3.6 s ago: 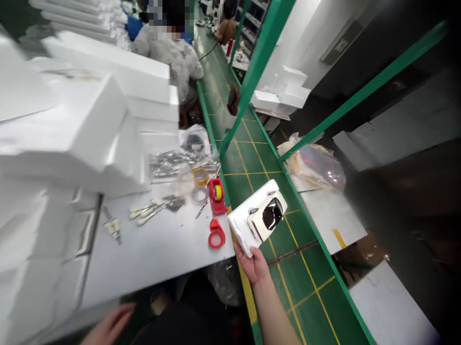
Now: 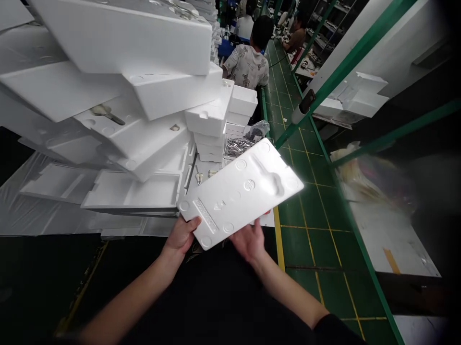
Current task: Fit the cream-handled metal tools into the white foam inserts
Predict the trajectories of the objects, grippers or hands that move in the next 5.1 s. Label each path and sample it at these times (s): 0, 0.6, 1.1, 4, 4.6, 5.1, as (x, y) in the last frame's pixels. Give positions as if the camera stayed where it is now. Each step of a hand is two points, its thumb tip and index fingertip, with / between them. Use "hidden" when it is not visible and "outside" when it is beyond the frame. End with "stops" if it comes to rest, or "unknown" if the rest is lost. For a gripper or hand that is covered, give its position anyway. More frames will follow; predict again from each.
white foam lid with tool recess: (241, 194) (233, 196) (231, 192) stops
cream-handled screwdriver: (200, 174) (200, 174) (200, 174) (206, 183) (252, 184) (257, 216)
metal tweezers: (254, 183) (254, 183) (254, 183) (266, 129) (255, 194) hidden
left hand: (200, 215)/(197, 198) (212, 193)/(203, 187) (208, 188)/(200, 194) (214, 178)/(206, 181) (238, 191)/(265, 176) (240, 218)/(265, 209)
right hand: (263, 215)/(239, 206) (260, 196)/(258, 193) (254, 190)/(251, 192) (263, 132)/(262, 135) (245, 191)/(245, 186) (243, 217)/(243, 222)

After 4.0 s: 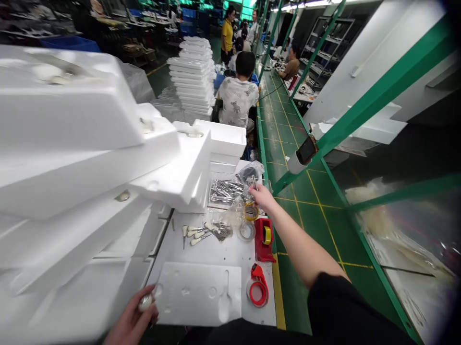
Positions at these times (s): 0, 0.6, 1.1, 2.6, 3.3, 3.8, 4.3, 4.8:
cream-handled screwdriver: (147, 302) hidden hidden outside outside outside outside outside
metal tweezers: (254, 185) hidden hidden (227, 287) (228, 283) (228, 297) (231, 281) (230, 278)
right hand: (250, 190)/(249, 192) outside unknown

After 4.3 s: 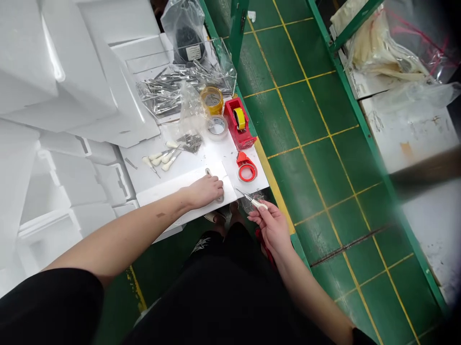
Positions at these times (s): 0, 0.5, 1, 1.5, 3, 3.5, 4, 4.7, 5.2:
cream-handled screwdriver: (256, 202) (250, 200) (229, 188) (213, 190) hidden (212, 189) stops
short strip of clear tape: hidden hidden hidden hidden (257, 159) (255, 178) (201, 206) (214, 193) hidden
left hand: (217, 191)/(217, 195) (219, 192)/(218, 195) (220, 194)/(220, 195) (201, 206)/(209, 200) (229, 178)/(233, 170) (245, 196)/(238, 163) (191, 203)/(199, 199) (216, 210)/(213, 187) (214, 205)/(211, 184)
right hand: (261, 206)/(260, 202) (256, 203)/(255, 200) (232, 194)/(234, 187) (213, 204)/(211, 192) (257, 156)/(256, 156) (253, 175)/(263, 175) (206, 205)/(222, 209) (215, 187)/(219, 188) (224, 189)/(236, 183)

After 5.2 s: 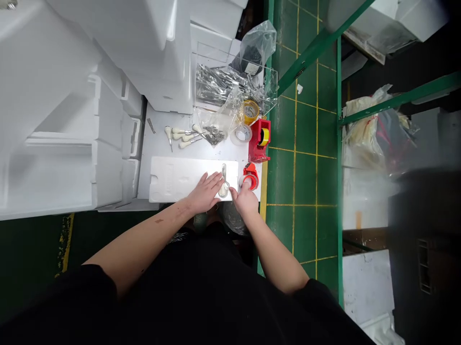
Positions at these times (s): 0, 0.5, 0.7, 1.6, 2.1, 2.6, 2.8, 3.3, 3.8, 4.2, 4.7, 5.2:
white foam lid with tool recess: (192, 179) (192, 179) (192, 179) (193, 184) (194, 197) (194, 191) stops
orange-red handheld tape dispenser: (250, 177) (250, 177) (250, 177) (250, 177) (251, 178) (286, 215) (330, 272) (332, 278) (347, 266) (291, 206) (253, 191) (252, 189)
long strip of clear tape: hidden hidden hidden hidden hidden hidden hidden (356, 342) outside (308, 227) (300, 327) outside
left hand: (219, 197)/(224, 178) (179, 181)/(180, 163) (151, 203)/(154, 184) (163, 183)/(163, 178) (164, 195)/(159, 190) (267, 265)/(260, 241) outside/(343, 315) outside/(331, 330) unknown
right hand: (233, 187)/(242, 187) (207, 188)/(216, 167) (201, 179)/(211, 158) (245, 175)/(246, 169) (254, 184)/(258, 179) (303, 234)/(320, 215) (365, 296)/(436, 316) (381, 311)/(458, 337) (392, 295)/(444, 302) (311, 227)/(308, 210) (266, 195)/(270, 190) (262, 332)/outside

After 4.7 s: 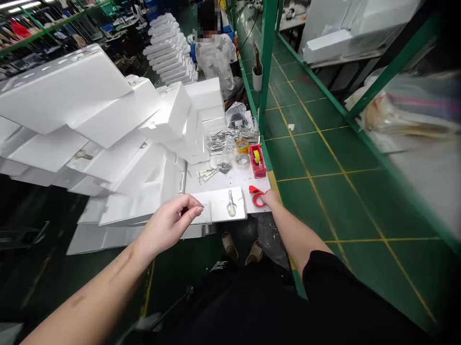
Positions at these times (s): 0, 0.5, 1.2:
long strip of clear tape: (201, 205) (183, 224) (213, 241)
left hand: (200, 208)/(198, 212) (176, 211)/(175, 218) (192, 243)/(198, 233)
right hand: (262, 194)/(269, 191) (200, 226)/(184, 236) (223, 245)/(223, 245)

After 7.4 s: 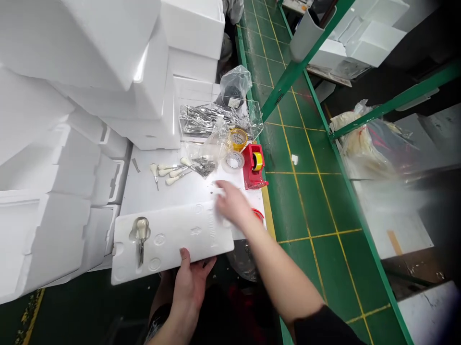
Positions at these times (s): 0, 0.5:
white foam lid with tool recess: (173, 241) (182, 237)
orange-red handheld tape dispenser: (257, 217) (281, 235)
left hand: (186, 248)/(186, 237) (254, 246)/(261, 246)
right hand: (216, 201)/(214, 186) (290, 238)/(286, 224)

